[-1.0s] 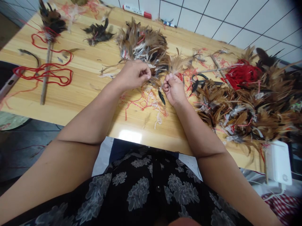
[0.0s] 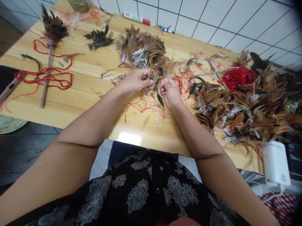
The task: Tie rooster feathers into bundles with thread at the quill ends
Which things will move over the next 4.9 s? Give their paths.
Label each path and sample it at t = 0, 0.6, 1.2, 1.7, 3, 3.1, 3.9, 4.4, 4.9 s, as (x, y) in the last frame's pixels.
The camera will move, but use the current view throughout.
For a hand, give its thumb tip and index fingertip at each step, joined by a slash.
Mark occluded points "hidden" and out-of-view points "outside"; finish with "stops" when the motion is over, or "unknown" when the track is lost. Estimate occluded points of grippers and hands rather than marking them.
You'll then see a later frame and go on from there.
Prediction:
bundle of brown rooster feathers: (169, 69) (167, 69) (165, 69) (160, 71) (164, 72) (164, 72) (164, 71) (164, 71) (173, 71)
right hand: (158, 67)/(163, 84) (157, 76)/(162, 84) (154, 73)/(161, 84) (152, 78)/(155, 87) (155, 80)/(158, 85) (155, 80)/(157, 85) (152, 79)/(157, 85) (150, 77)/(158, 85) (158, 73)/(162, 79)

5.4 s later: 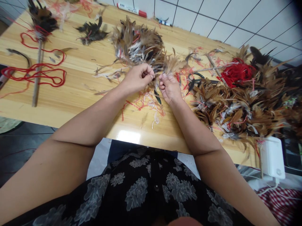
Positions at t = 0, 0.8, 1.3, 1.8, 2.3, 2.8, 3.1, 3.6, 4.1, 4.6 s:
bundle of brown rooster feathers: (170, 66) (162, 68) (166, 67) (161, 68) (159, 68) (154, 66) (151, 62) (152, 63) (156, 65) (155, 65)
left hand: (152, 78)/(151, 77) (153, 76)/(149, 80) (153, 76)/(149, 75) (159, 80)/(153, 81) (162, 80)/(150, 82) (160, 73)/(151, 78) (159, 70)/(152, 76) (159, 70)/(150, 76) (160, 78)/(152, 80) (159, 81)/(153, 81)
right hand: (156, 69)/(161, 76) (152, 77)/(155, 82) (155, 77)/(159, 79) (148, 78)/(155, 84) (141, 80)/(151, 88) (143, 77)/(152, 84) (144, 77)/(152, 83) (142, 75)/(152, 82) (143, 76)/(152, 83) (148, 75)/(154, 85)

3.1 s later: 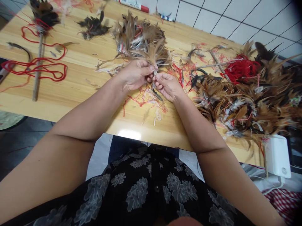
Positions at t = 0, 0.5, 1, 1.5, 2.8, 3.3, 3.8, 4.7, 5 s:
bundle of brown rooster feathers: (153, 57) (154, 58) (158, 59) (157, 59) (154, 62) (170, 54) (167, 57) (164, 59) (160, 60)
left hand: (161, 65)/(154, 71) (162, 65)/(152, 72) (163, 74)/(154, 75) (162, 76)/(155, 76) (160, 78)/(154, 77) (146, 90)/(148, 89) (149, 88)/(151, 88) (161, 74)/(152, 71) (161, 77)/(153, 73)
right hand: (146, 72)/(154, 79) (144, 70)/(154, 78) (145, 72)/(154, 79) (151, 70)/(156, 81) (144, 72)/(152, 84) (160, 61)/(164, 74) (157, 61)/(161, 76) (151, 64)/(157, 78) (149, 68)/(156, 79)

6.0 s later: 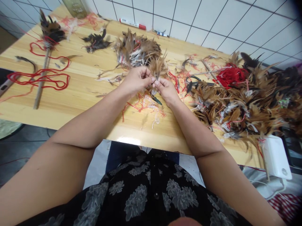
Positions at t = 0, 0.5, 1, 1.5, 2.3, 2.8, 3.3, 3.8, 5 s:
bundle of brown rooster feathers: (158, 68) (158, 68) (155, 69) (154, 68) (155, 68) (156, 68) (159, 69) (165, 64) (162, 68)
short white tying thread: hidden hidden hidden hidden hidden hidden hidden (153, 92) (155, 82)
left hand: (157, 81)/(150, 80) (157, 82)/(150, 82) (161, 80)/(151, 80) (163, 78)/(152, 82) (163, 79)/(153, 79) (163, 78)/(154, 76) (160, 80)/(151, 75) (148, 89)/(153, 89) unknown
right hand: (146, 76)/(154, 86) (150, 77)/(154, 87) (146, 79)/(153, 89) (141, 79)/(151, 88) (144, 77)/(153, 85) (145, 76)/(156, 84) (150, 74)/(156, 85) (157, 70)/(159, 80) (153, 74)/(159, 82)

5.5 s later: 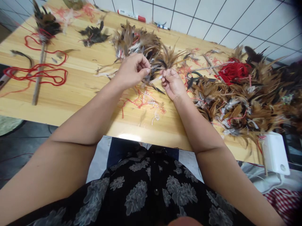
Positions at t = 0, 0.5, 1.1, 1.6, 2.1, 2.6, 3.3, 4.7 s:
bundle of brown rooster feathers: (168, 60) (166, 60) (165, 61) (164, 61) (159, 63) (166, 60) (164, 61) (158, 64)
short white tying thread: (156, 72) (160, 77) (157, 74) (156, 72) (158, 79) (157, 73) (157, 74) (156, 79)
left hand: (154, 72)/(147, 71) (156, 82)/(153, 81) (150, 75)/(150, 77) (148, 73)/(145, 74) (153, 80)/(153, 80) (151, 75)/(147, 76) (150, 77)/(149, 78) (152, 77)/(151, 78)
right hand: (158, 67)/(164, 74) (156, 66)/(161, 75) (157, 68)/(160, 75) (157, 69)/(164, 78) (153, 69)/(159, 80) (158, 68)/(165, 76) (156, 70)/(162, 76) (154, 70)/(160, 79)

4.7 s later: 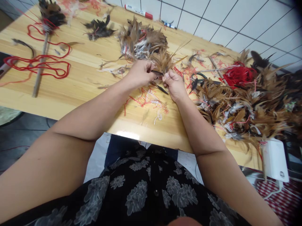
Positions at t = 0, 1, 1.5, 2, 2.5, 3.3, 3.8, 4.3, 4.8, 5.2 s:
bundle of brown rooster feathers: (163, 63) (165, 63) (161, 65) (170, 61) (169, 61) (175, 59) (167, 62) (171, 60) (166, 62) (167, 61)
short white tying thread: (160, 78) (158, 80) (160, 78) (162, 77) (162, 76) (161, 68) (162, 77) (165, 78) stops
left hand: (156, 76)/(155, 77) (162, 75)/(157, 75) (157, 78)/(158, 74) unknown
right hand: (158, 69)/(164, 79) (158, 69)/(166, 77) (157, 70)/(160, 82) (162, 67)/(168, 75) (162, 69)/(167, 75) (163, 70)/(172, 74) (161, 70)/(170, 77) (163, 69)/(171, 74) (163, 63)/(167, 76) (163, 64)/(166, 76)

